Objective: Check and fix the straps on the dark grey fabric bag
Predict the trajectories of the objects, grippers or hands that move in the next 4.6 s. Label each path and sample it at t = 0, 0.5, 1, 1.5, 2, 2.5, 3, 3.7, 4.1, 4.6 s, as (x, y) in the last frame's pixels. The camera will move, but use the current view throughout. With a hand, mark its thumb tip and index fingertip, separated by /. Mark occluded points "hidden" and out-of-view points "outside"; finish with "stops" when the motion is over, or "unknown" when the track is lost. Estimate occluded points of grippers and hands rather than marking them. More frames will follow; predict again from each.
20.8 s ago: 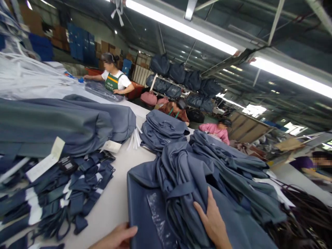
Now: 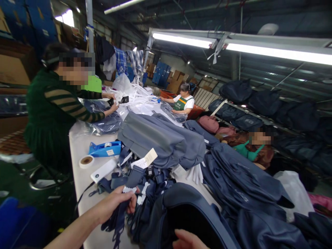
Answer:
dark grey fabric bag: (187, 218) (187, 218) (187, 218) (180, 203) (181, 205) (179, 209) (177, 214) (184, 217) (188, 222) (191, 224)
dark grey shoulder strap: (123, 206) (137, 199) (130, 197) (134, 216) (127, 227) (110, 223) (109, 221) (118, 226) (122, 232) (124, 237)
left hand: (137, 190)/(138, 193) (138, 168)/(144, 169) (127, 172)/(133, 171) (146, 200)/(146, 217) (150, 220)/(151, 227) (144, 209)/(140, 220) (146, 203)/(142, 212) (154, 211)/(152, 217) (157, 216)/(160, 224) (159, 217)/(161, 225)

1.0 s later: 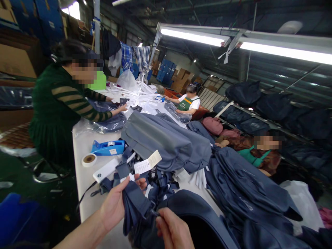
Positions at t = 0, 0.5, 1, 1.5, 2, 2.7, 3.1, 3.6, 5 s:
dark grey fabric bag: (195, 223) (190, 219) (191, 221) (187, 222) (184, 226) (189, 228) (193, 233) (196, 236) (196, 238)
dark grey shoulder strap: (134, 204) (140, 229) (132, 241) (113, 232) (111, 228) (120, 231) (124, 238) (126, 244) (128, 228)
left hand: (131, 177)/(138, 175) (153, 213)/(152, 230) (157, 235)/(157, 241) (149, 219)/(144, 229) (150, 210)/(145, 220) (157, 218)/(155, 224) (160, 223)/(163, 231) (162, 224)/(164, 233) (164, 226)/(164, 229)
right hand: (157, 219)/(155, 227) (154, 217)/(153, 224) (159, 226)/(155, 229) (173, 220)/(167, 216) (170, 202)/(168, 207) (167, 205)/(167, 211) (167, 206)/(167, 211) (170, 208)/(170, 212) (173, 211)/(169, 215)

